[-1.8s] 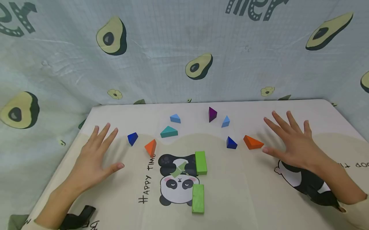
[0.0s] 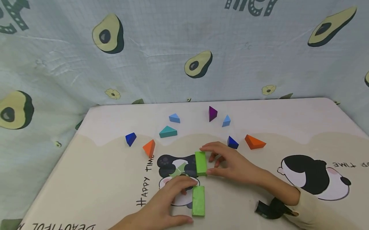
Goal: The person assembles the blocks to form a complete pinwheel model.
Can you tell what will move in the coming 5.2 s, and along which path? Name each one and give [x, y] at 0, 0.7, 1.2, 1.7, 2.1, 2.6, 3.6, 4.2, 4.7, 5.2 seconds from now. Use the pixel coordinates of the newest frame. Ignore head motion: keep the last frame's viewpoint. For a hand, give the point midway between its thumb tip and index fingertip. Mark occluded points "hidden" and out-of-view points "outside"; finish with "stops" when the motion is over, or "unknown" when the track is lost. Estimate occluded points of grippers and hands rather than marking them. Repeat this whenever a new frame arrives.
green rectangular block: [201, 163] [201, 163] [201, 163] [197, 154] stops
green rectangular block: [199, 201] [199, 201] [198, 201] [198, 200] [198, 196] [199, 185] [198, 181] stops
left hand: [194, 201] [197, 202] [197, 201] [197, 200] [196, 196] [197, 186] [196, 181] stops
right hand: [201, 161] [200, 163] [199, 164] [196, 156] stops

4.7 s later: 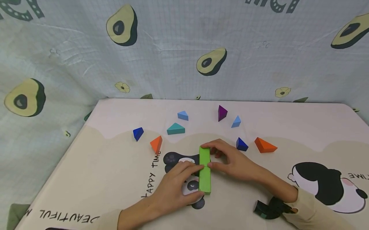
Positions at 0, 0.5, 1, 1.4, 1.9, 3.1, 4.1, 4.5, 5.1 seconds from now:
dark blue triangular block: [242, 145] [242, 145] [242, 145] [242, 145] [242, 145] [242, 145] [242, 145] [241, 145] [238, 138]
left hand: [202, 180] [202, 180] [202, 179] [202, 179] [202, 173] [203, 170] stops
right hand: [202, 156] [202, 156] [202, 156] [202, 156] [205, 152] [238, 142] [239, 142] [240, 144] [237, 138]

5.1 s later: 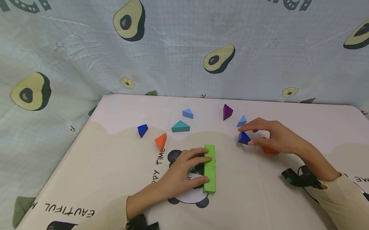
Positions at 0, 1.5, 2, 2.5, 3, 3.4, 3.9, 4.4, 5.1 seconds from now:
dark blue triangular block: [244, 138] [210, 140] stops
left hand: [209, 170] [209, 170] [209, 170] [209, 170] [208, 165] [209, 161] stops
right hand: [243, 138] [207, 140] [206, 142] [205, 141] [205, 141] [205, 140] [205, 139] [221, 135] [255, 134]

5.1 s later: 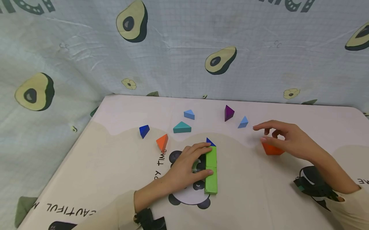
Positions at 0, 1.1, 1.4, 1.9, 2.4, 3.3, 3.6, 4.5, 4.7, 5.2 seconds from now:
orange triangular block: [272, 148] [271, 147] [271, 147] [263, 140] [246, 136] [224, 138] [221, 140] [218, 141] stops
right hand: [256, 134] [266, 147] [266, 146] [258, 140] [241, 136] [218, 139] [215, 141] [214, 142] stops

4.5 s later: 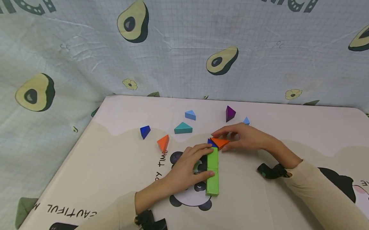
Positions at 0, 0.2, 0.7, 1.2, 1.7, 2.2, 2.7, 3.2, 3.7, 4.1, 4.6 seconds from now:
right hand: [215, 143] [216, 144] [214, 144] [214, 144] [214, 145] [214, 144] [214, 145] [215, 143] [226, 136] [238, 128] [244, 118]

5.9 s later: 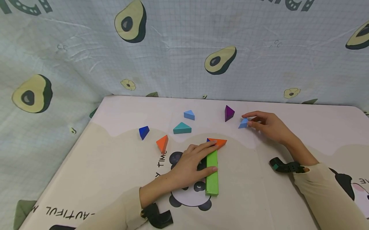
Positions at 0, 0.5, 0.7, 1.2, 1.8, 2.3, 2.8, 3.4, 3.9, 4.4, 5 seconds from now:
light blue triangular block: [244, 123] [243, 124] [242, 124] [234, 125] [223, 130] [216, 134] [215, 135] stops
right hand: [242, 120] [242, 121] [241, 120] [233, 121] [223, 127] [216, 132] [214, 135] stops

